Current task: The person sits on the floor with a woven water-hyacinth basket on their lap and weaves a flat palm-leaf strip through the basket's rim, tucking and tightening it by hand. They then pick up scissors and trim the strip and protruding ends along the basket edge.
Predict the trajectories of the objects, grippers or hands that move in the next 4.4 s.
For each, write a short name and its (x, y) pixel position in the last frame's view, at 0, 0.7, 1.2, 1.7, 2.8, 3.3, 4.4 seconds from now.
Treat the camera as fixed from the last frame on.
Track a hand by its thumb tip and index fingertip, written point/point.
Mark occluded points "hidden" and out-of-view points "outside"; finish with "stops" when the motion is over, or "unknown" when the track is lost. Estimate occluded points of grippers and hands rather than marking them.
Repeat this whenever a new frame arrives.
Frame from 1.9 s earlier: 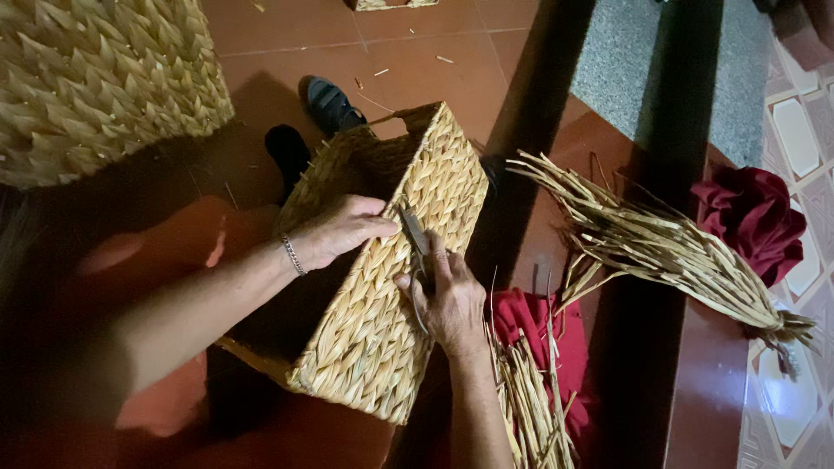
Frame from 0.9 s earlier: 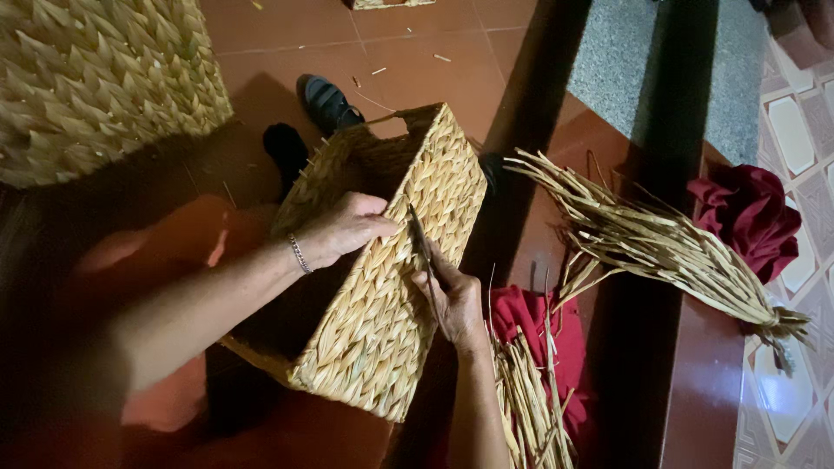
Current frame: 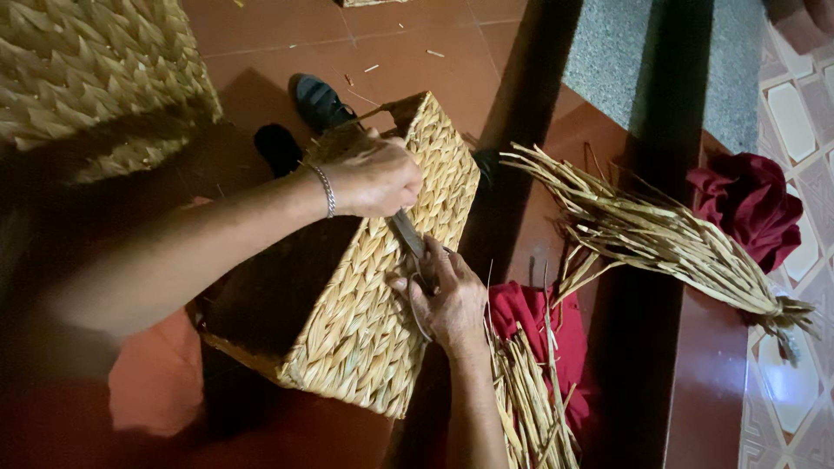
small rectangular woven basket: (354, 258) (357, 258) (360, 246) (359, 250) (330, 254) stops
metal scissors: (416, 261) (418, 261) (535, 389) (553, 459) outside stops
long flat palm-leaf strip: hidden hidden hidden hidden (480, 393) (465, 441) (451, 410)
left hand: (408, 198)/(390, 206) (423, 175)/(410, 188) (312, 290)/(318, 281) (285, 357)/(280, 350) (329, 298)/(322, 291) (305, 327)/(307, 302) (317, 427)/(324, 417)
right hand: (394, 281)/(431, 238) (403, 272)/(424, 239) (518, 390)/(543, 384) (537, 442)/(571, 464) (483, 406)/(488, 409) (495, 424)/(489, 423) (434, 442)/(443, 443)

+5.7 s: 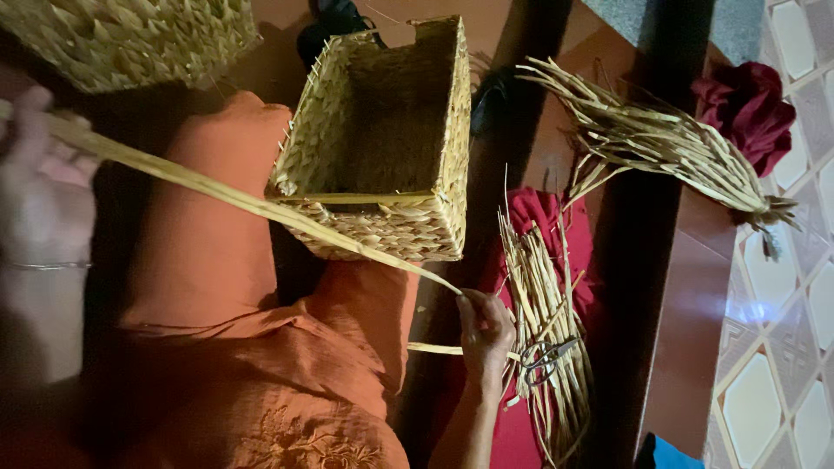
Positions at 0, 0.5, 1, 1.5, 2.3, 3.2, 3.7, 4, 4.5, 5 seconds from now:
metal scissors: (547, 358) (547, 358) (547, 358) (538, 353) (445, 345) (458, 321) (543, 343) hidden hidden hidden
long flat palm-leaf strip: (235, 198) (242, 208) (252, 228) (281, 260) (300, 256) (276, 245) (187, 234) (187, 234) (189, 245) (220, 248)
left hand: (45, 124)/(60, 117) (76, 140)/(70, 112) (361, 279)/(363, 275) (335, 270)/(335, 268) (381, 275)/(375, 279) (392, 286)/(386, 291) (392, 314)/(402, 309) (276, 134)/(277, 125) (360, 211)/(360, 199) (348, 216)/(349, 205)
right hand: (463, 297)/(467, 294) (463, 296)/(459, 300) (452, 308)/(445, 305) (525, 348)/(535, 358) (452, 346)/(437, 332) (468, 356)/(433, 343) (540, 340)/(553, 338) (500, 296)/(508, 288) (370, 266)/(366, 258) (357, 209)/(359, 203)

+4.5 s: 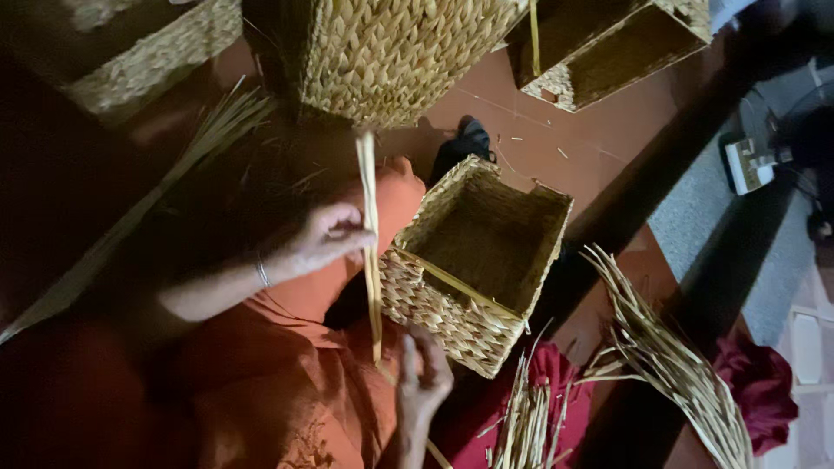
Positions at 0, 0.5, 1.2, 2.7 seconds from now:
long flat palm-leaf strip: (371, 254) (409, 273) (414, 265) (407, 269)
left hand: (413, 285)/(420, 276) (403, 283)/(408, 275) (407, 276)/(407, 271) (398, 277)/(395, 276)
right hand: (395, 335)/(396, 326) (419, 284)/(422, 280) (421, 282)/(423, 279) (408, 287)/(412, 279)

